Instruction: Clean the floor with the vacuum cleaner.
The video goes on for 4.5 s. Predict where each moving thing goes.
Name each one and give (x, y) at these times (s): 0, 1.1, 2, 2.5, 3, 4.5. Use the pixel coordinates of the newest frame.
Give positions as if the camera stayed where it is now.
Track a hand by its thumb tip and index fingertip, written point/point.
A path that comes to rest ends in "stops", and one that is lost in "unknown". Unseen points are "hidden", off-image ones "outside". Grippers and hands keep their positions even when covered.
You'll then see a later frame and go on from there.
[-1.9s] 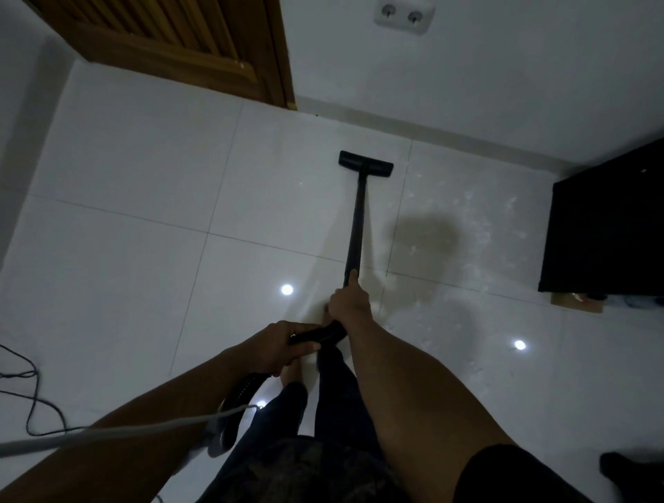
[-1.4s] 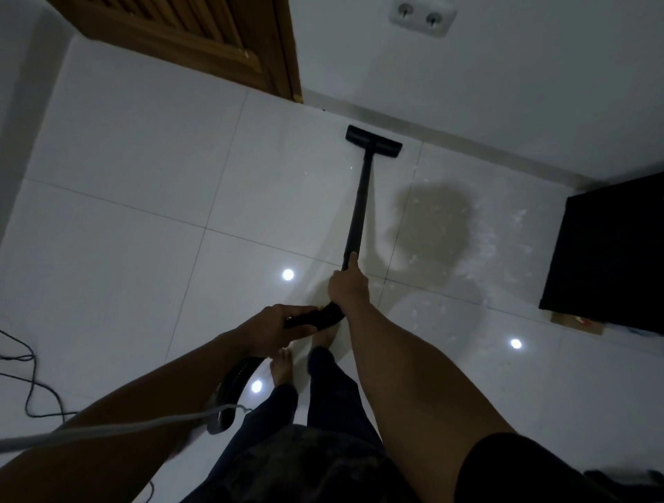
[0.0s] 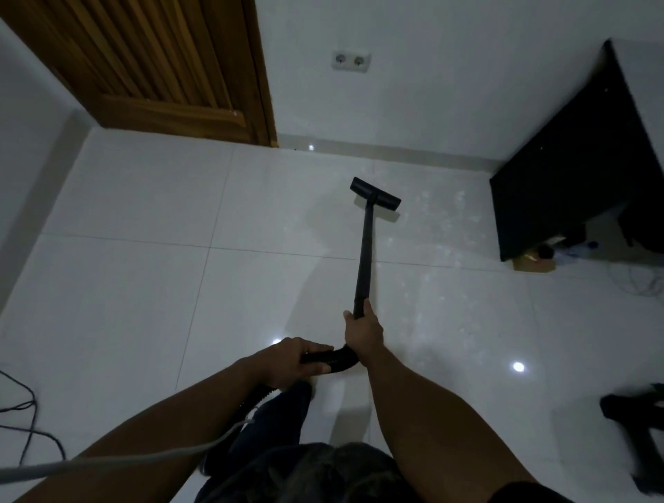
black vacuum wand with floor nozzle: (365, 261) outside outside outside (404, 461) (403, 208)
left hand: (327, 365)/(333, 348) outside outside outside outside (402, 273)/(407, 270)
right hand: (348, 310)/(368, 298) outside outside outside outside/(407, 473) (402, 257)/(405, 239)

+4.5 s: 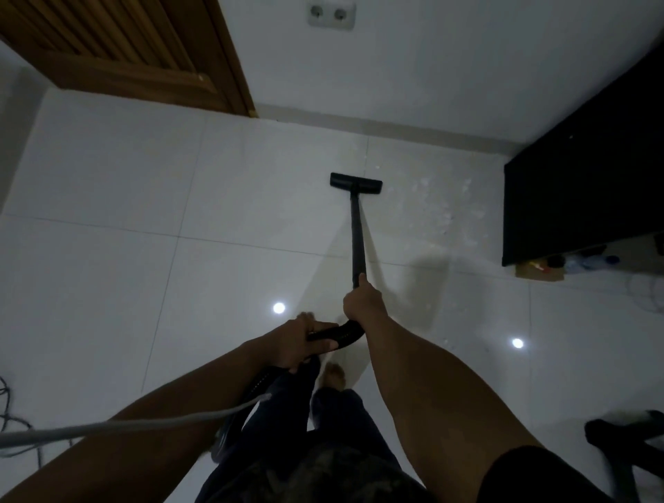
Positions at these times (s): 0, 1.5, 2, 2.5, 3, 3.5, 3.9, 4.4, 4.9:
black vacuum wand with floor nozzle: (358, 243) (356, 151) (337, 241) (346, 394) outside outside outside outside outside
left hand: (336, 342)/(343, 340) (337, 226)/(340, 214) (299, 354)/(308, 332) outside outside outside outside outside outside
right hand: (355, 298)/(366, 271) (348, 204)/(362, 190) (325, 297)/(345, 277) (325, 447)/(350, 413) outside outside outside outside outside

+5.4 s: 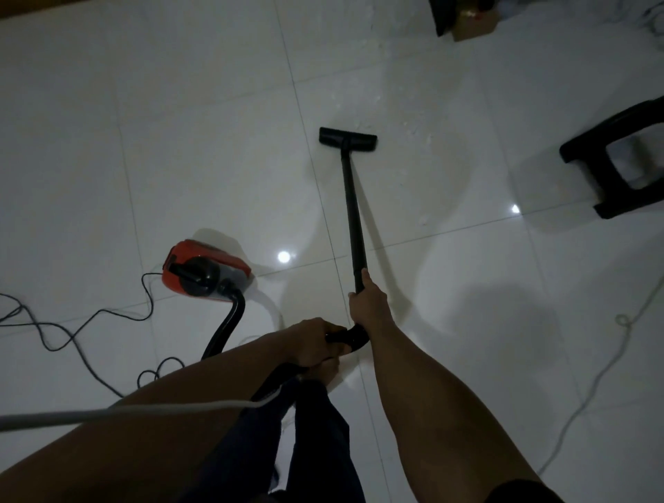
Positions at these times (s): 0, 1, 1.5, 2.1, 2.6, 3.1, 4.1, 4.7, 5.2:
black vacuum wand with floor nozzle: (355, 222) (350, 85) (337, 4) outside outside outside (385, 82) (463, 269) (479, 426)
red and black vacuum canister: (204, 272) (204, 272) (204, 272) (204, 272) (204, 272) (204, 272) (204, 272) (268, 316) (268, 418)
left hand: (348, 346)/(347, 339) (365, 173)/(363, 176) (367, 74)/(359, 94) outside outside outside (392, 207)/(377, 207) (454, 429)/(452, 402) outside
right hand: (352, 292)/(367, 266) (360, 161)/(368, 136) (353, 78)/(359, 59) outside outside outside (388, 163)/(398, 135) (446, 348)/(460, 314) (449, 472)/(461, 436)

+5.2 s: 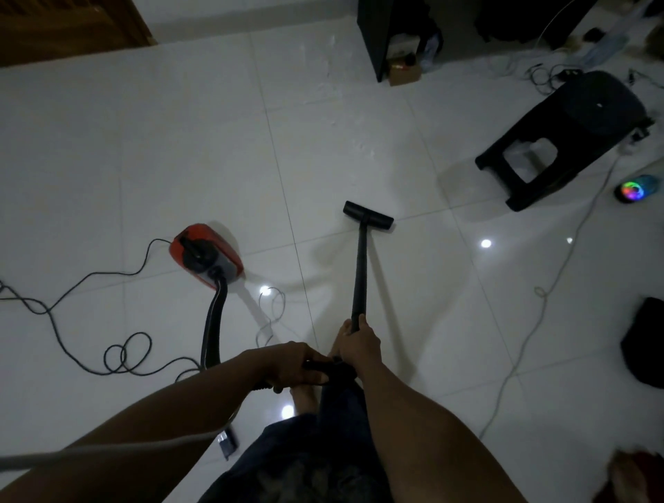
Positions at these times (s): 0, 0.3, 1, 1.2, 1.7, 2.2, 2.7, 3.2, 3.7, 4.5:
black vacuum wand with floor nozzle: (361, 278) (366, 279) (373, 193) (366, 171) (346, 103) (327, 40) outside outside outside outside
left hand: (327, 372)/(335, 357) (342, 370)/(349, 354) (382, 264)/(381, 259) (379, 234)/(375, 235) (351, 151)/(351, 157) (336, 70)/(336, 81) (321, 21)/(321, 37) outside/(295, 0) outside outside
right hand: (347, 328)/(361, 312) (358, 335)/(373, 310) (380, 245)/(384, 227) (375, 221)/(377, 204) (356, 153)/(357, 138) (338, 89)/(339, 76) (326, 38)/(326, 29) (300, 11)/(302, 3) outside outside

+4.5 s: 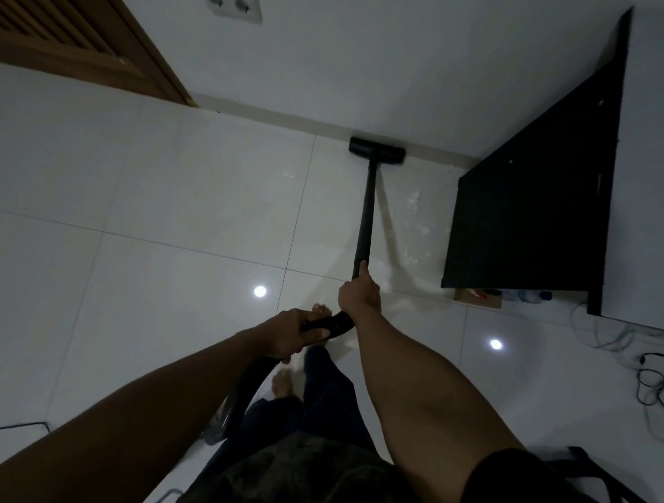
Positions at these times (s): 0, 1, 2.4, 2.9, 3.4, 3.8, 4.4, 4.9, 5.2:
black vacuum wand with floor nozzle: (366, 222) outside outside outside outside outside outside outside outside
red and black vacuum canister: (138, 459) (138, 459) outside (178, 451) stops
left hand: (327, 329)/(329, 314) outside outside outside outside outside outside outside outside
right hand: (351, 284)/(366, 259) outside outside outside outside outside outside outside outside

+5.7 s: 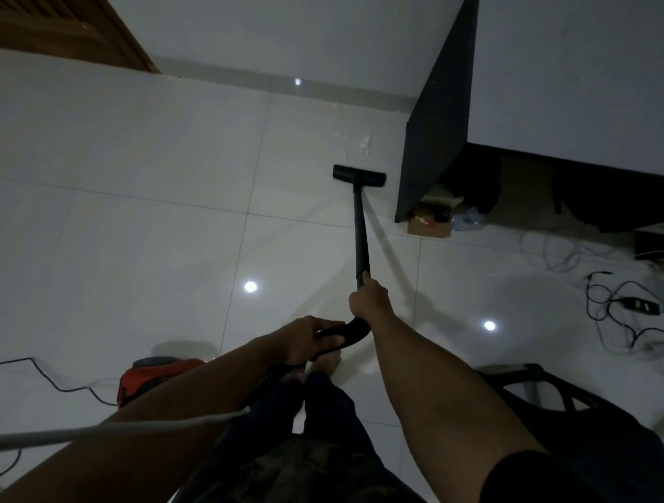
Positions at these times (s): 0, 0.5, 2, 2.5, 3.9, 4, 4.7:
black vacuum wand with floor nozzle: (361, 239) (350, 161) (330, 223) (328, 272) (404, 121) (403, 121) (339, 153)
left hand: (345, 336)/(347, 322) (332, 239)/(335, 233) (280, 314)/(289, 303) (275, 364)/(285, 349) (394, 190)/(390, 184) (394, 189)/(389, 184) (322, 253)/(320, 234)
right hand: (360, 294)/(368, 269) (350, 218)/(357, 197) (316, 275)/(333, 258) (312, 317)/(333, 300) (401, 181)/(406, 164) (400, 181)/(405, 164) (340, 208)/(351, 190)

